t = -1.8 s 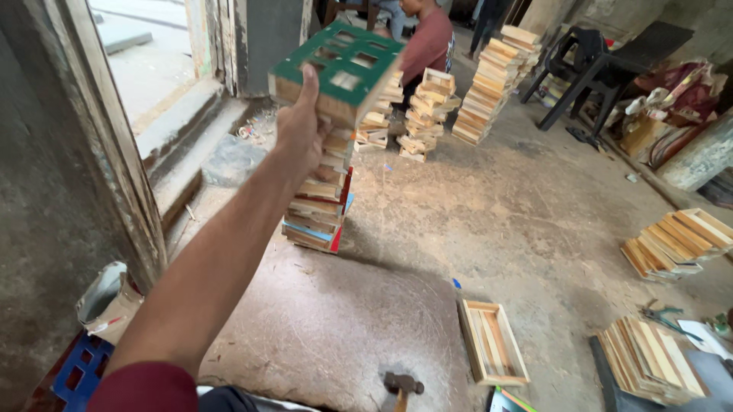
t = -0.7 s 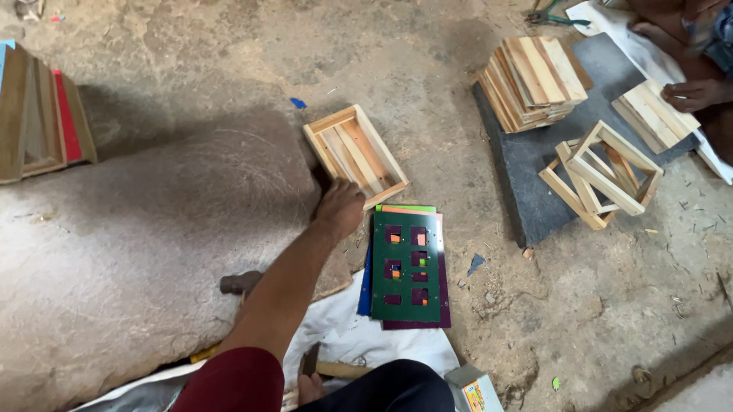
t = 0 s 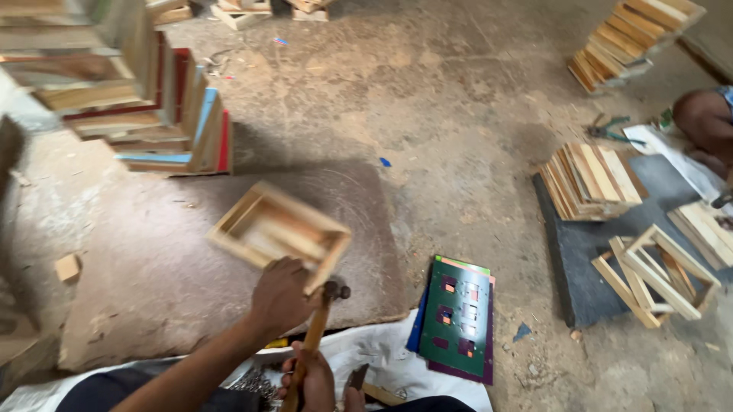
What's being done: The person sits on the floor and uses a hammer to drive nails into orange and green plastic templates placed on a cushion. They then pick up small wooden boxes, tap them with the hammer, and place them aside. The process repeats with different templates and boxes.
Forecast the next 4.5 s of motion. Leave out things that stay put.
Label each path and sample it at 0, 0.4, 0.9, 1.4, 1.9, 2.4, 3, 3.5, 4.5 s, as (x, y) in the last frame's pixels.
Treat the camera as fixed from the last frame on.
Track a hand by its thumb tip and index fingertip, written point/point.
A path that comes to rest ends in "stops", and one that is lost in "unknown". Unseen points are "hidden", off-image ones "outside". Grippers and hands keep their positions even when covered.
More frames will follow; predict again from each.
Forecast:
wooden-handled hammer: (317, 330) (318, 334) (305, 329) (276, 240) (272, 320) (209, 357) (178, 305) (334, 307) (334, 313)
open wooden box: (281, 235) (197, 290) (193, 268) (185, 268) (183, 270) (236, 256) (246, 251) (242, 262) (220, 267)
green plastic template: (456, 316) (456, 316) (456, 316) (456, 316) (456, 316) (456, 316) (456, 316) (456, 316) (451, 297)
left hand: (320, 288)/(312, 276) (225, 265)/(205, 246) (200, 280)/(185, 251) (177, 271)/(178, 259) (189, 283)/(173, 247) (195, 280)/(182, 272) (198, 280)/(185, 268) (201, 276)/(200, 281) (211, 308)/(217, 287)
right hand: (302, 343)/(297, 345) (304, 352)/(297, 350) (297, 335)/(296, 335) (256, 290)/(283, 251) (255, 348)/(283, 306) (201, 402)/(219, 346) (168, 349)/(185, 302) (316, 322)/(344, 297) (418, 300)/(430, 307)

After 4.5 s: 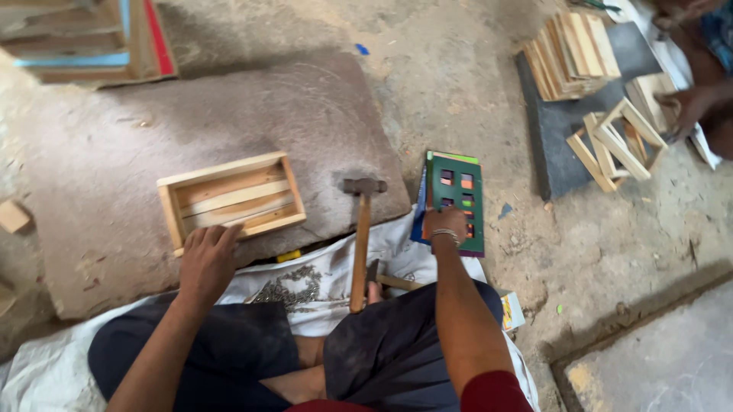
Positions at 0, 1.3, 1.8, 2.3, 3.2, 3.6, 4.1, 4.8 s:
open wooden box: (231, 203) (243, 212) (239, 207) (238, 208) (249, 214) stops
green plastic template: (455, 204) (245, 206) (241, 201) (238, 201) (247, 208) stops
left hand: (238, 245)/(240, 224) (178, 236)/(165, 218) (161, 216)/(158, 205) (153, 226)/(163, 235) (237, 274)/(229, 278) (284, 313)/(280, 309) (290, 319)/(286, 314) (290, 265)/(290, 261)
right hand: (432, 210)/(442, 215) (264, 244)/(279, 207) (272, 238)/(279, 212) (271, 238)/(287, 193) (337, 267)/(362, 227) (355, 280)/(390, 249) (355, 280)/(382, 252) (355, 277)/(379, 247)

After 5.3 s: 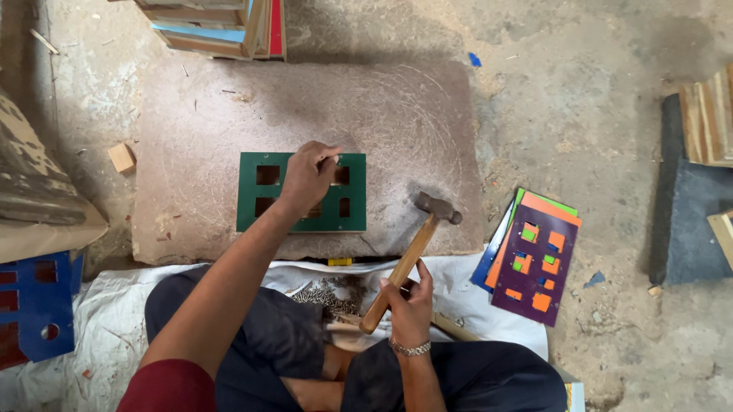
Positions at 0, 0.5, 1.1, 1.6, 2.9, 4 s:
wooden-handled hammer: (415, 251) (419, 252) (371, 207) (359, 184) (408, 180) (399, 269)
left hand: (333, 159)/(339, 152) (336, 158)/(340, 151) (331, 160)/(331, 146) (332, 162)/(314, 132) (321, 161)/(307, 137) (325, 171)/(314, 153)
right hand: (385, 281)/(414, 260) (404, 272)/(404, 256) (359, 251)/(386, 216) (356, 230)/(369, 193) (355, 223)/(368, 205) (382, 293)/(413, 269)

